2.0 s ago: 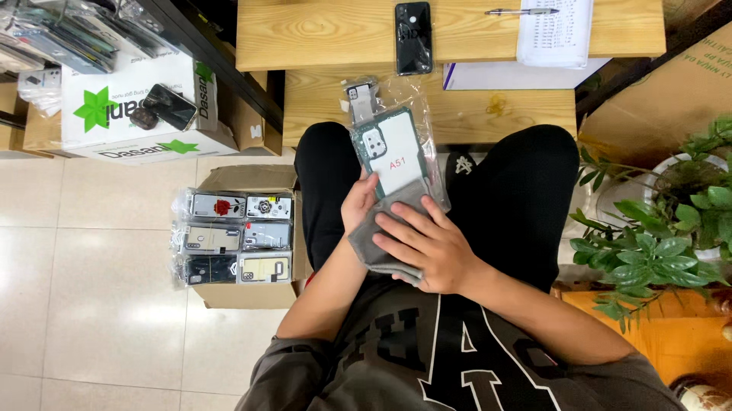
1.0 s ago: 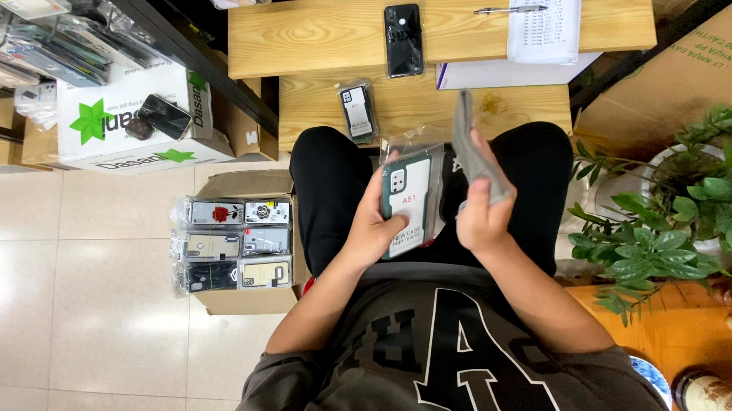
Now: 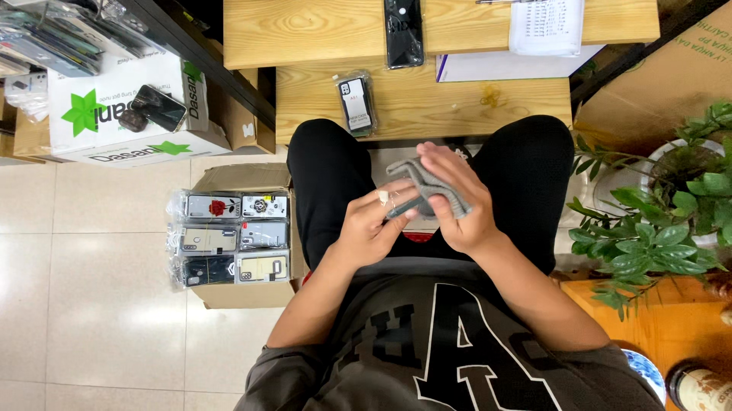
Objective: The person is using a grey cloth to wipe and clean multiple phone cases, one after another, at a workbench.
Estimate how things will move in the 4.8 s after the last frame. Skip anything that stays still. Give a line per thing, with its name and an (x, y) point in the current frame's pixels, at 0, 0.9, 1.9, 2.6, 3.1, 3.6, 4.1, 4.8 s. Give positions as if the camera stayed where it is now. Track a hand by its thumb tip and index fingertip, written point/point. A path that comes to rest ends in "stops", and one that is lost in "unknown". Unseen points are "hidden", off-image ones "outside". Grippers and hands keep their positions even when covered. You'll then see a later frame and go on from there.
green-edged phone case in clear plastic bag: (403, 208) hidden (404, 254) (416, 242) (407, 265) (404, 251) (399, 231) (378, 176)
grey cloth: (431, 188) (411, 217) (415, 201) (451, 179) (399, 224) (428, 185) (468, 176) (392, 213)
left hand: (412, 209)/(420, 191) (410, 211)/(415, 217) (420, 217)/(421, 164) (411, 247)/(427, 172) (408, 239)/(419, 207) (399, 243)/(409, 175) (382, 190)/(401, 153) (332, 124)/(359, 99)
right hand: (431, 199)/(420, 157) (398, 250)/(383, 200) (411, 257)/(395, 202) (453, 173)/(445, 140) (387, 249)/(368, 203) (433, 220)/(415, 185) (480, 180)/(466, 149) (376, 273)/(360, 235)

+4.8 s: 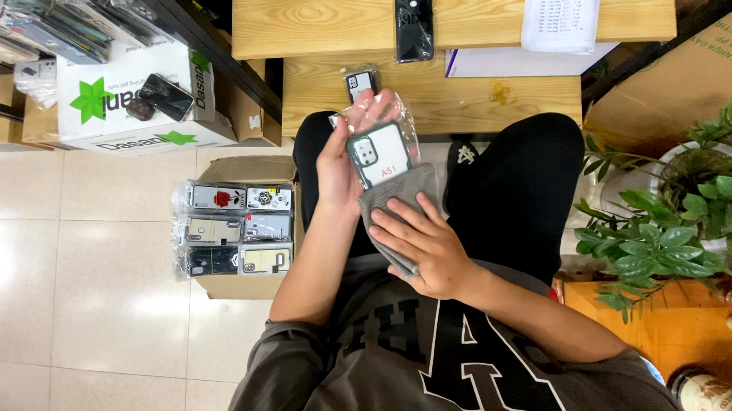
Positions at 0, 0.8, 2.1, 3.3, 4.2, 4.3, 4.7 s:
green-edged phone case in clear plastic bag: (387, 171) (396, 155) (383, 150) (390, 165) (423, 204) (419, 198) (388, 167)
grey cloth: (400, 209) (436, 209) (413, 188) (460, 160) (452, 135) (470, 147) (420, 213)
left hand: (342, 117)/(370, 92) (309, 140)/(320, 96) (343, 145)/(395, 127) (365, 183)/(382, 128) (392, 217)/(410, 153) (384, 214)/(403, 151) (362, 151)/(389, 139)
right hand: (383, 269)/(367, 230) (445, 168)/(440, 171) (397, 226)/(385, 211) (462, 201)/(447, 148) (468, 140)/(455, 98) (496, 134)/(473, 100) (428, 269)/(406, 221)

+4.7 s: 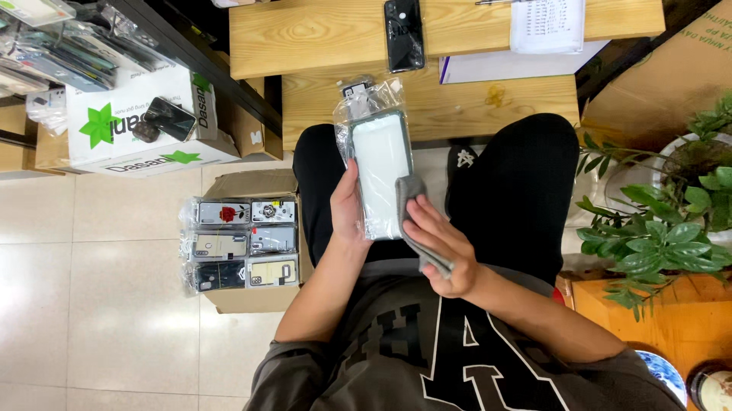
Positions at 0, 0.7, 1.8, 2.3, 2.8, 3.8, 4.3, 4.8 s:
green-edged phone case in clear plastic bag: (382, 174) (417, 207) (375, 174) (389, 160) (409, 219) (375, 171) (397, 243) (399, 204)
grey cloth: (414, 217) (473, 164) (455, 180) (396, 201) (405, 166) (383, 218) (400, 198) (440, 168)
left hand: (355, 160)/(382, 147) (387, 182)/(402, 183) (348, 158)/(342, 128) (358, 172)/(358, 137) (387, 193)/(395, 161) (369, 161)/(372, 144) (384, 189)/(407, 176) (389, 188)/(401, 156)
right hand: (424, 271)/(401, 225) (498, 162)/(466, 127) (469, 181)/(452, 146) (382, 242)/(369, 201) (404, 180)/(397, 139) (373, 273)/(359, 235) (398, 240)/(381, 207) (464, 161)/(437, 136)

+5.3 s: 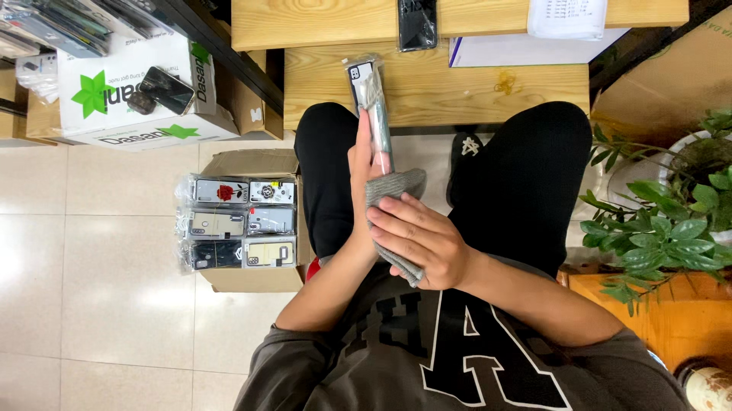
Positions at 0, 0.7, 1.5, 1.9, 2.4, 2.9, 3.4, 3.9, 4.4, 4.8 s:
green-edged phone case in clear plastic bag: (381, 148) (426, 214) (408, 222) (420, 229) (415, 219) (409, 209) (410, 199) (402, 243) (395, 244) (406, 228)
grey cloth: (392, 211) (463, 160) (424, 188) (442, 172) (426, 178) (450, 192) (487, 148) (424, 168) (429, 170) (450, 171)
left hand: (382, 150)/(358, 112) (417, 194)/(424, 146) (402, 177)/(419, 143) (425, 210)/(429, 153) (416, 199)/(425, 185) (416, 212)/(443, 205) (410, 191)/(418, 146) (406, 207)/(422, 175) (406, 219)/(417, 191) (406, 216)/(413, 151)
right hand: (385, 277)/(366, 232) (491, 173)/(458, 115) (425, 228)/(403, 176) (439, 219)/(414, 165) (393, 229)/(378, 188) (434, 214)/(412, 172) (508, 140)/(487, 116) (403, 226)/(389, 175) (410, 236)/(391, 194) (470, 183)/(436, 150)

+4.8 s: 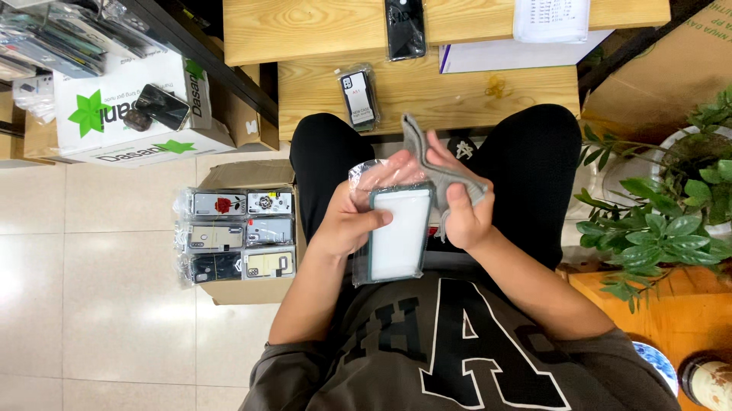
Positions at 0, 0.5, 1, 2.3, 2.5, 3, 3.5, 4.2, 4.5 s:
green-edged phone case in clear plastic bag: (398, 232) (399, 225) (394, 216) (406, 221) (395, 210) (404, 238) (404, 216) (410, 221) (388, 163)
grey cloth: (438, 174) (417, 168) (458, 157) (444, 169) (466, 159) (406, 172) (442, 163) (446, 178) (394, 212)
left hand: (398, 220)/(402, 155) (395, 216)/(400, 143) (393, 181)/(376, 132) (408, 194)/(399, 137) (386, 180)/(380, 134) (411, 199)/(412, 163) (390, 192)/(393, 138) (375, 198)/(389, 178) (347, 143)/(372, 128)
right hand: (458, 185)/(424, 154) (416, 199)/(405, 157) (479, 143)/(453, 148) (452, 169)/(436, 139) (496, 128)/(475, 132) (404, 203)/(400, 152) (458, 146)/(438, 134) (453, 160)/(431, 151) (374, 263)/(366, 218)

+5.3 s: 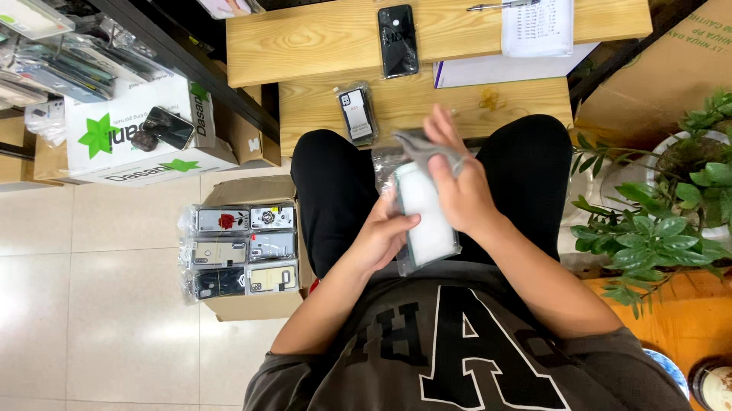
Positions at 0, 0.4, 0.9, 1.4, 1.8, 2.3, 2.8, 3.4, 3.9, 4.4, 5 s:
green-edged phone case in clear plastic bag: (426, 213) (356, 156) (410, 191) (370, 162) (374, 159) (401, 160) (379, 162) (406, 229) (375, 148) (361, 110) (395, 40)
grey cloth: (429, 153) (435, 196) (445, 178) (453, 184) (446, 194) (459, 183) (404, 178) (413, 154) (399, 206) (469, 161) (474, 125)
left hand: (420, 213)/(414, 177) (350, 163)/(341, 142) (409, 198)/(406, 182) (370, 172)/(343, 147) (383, 176)/(370, 164) (395, 163)/(383, 148) (366, 158)/(383, 141) (374, 171)/(403, 157) (344, 147)/(377, 134) (332, 99)/(359, 90) (381, 29)/(371, 13)
right hand: (433, 155)/(422, 119) (441, 207)/(421, 175) (450, 188)/(434, 150) (464, 153)/(447, 150) (446, 174)/(431, 170) (434, 172)/(423, 162) (410, 211)/(400, 175) (385, 204)/(374, 164) (389, 253)/(373, 227) (471, 118)/(447, 136) (497, 94)/(493, 104)

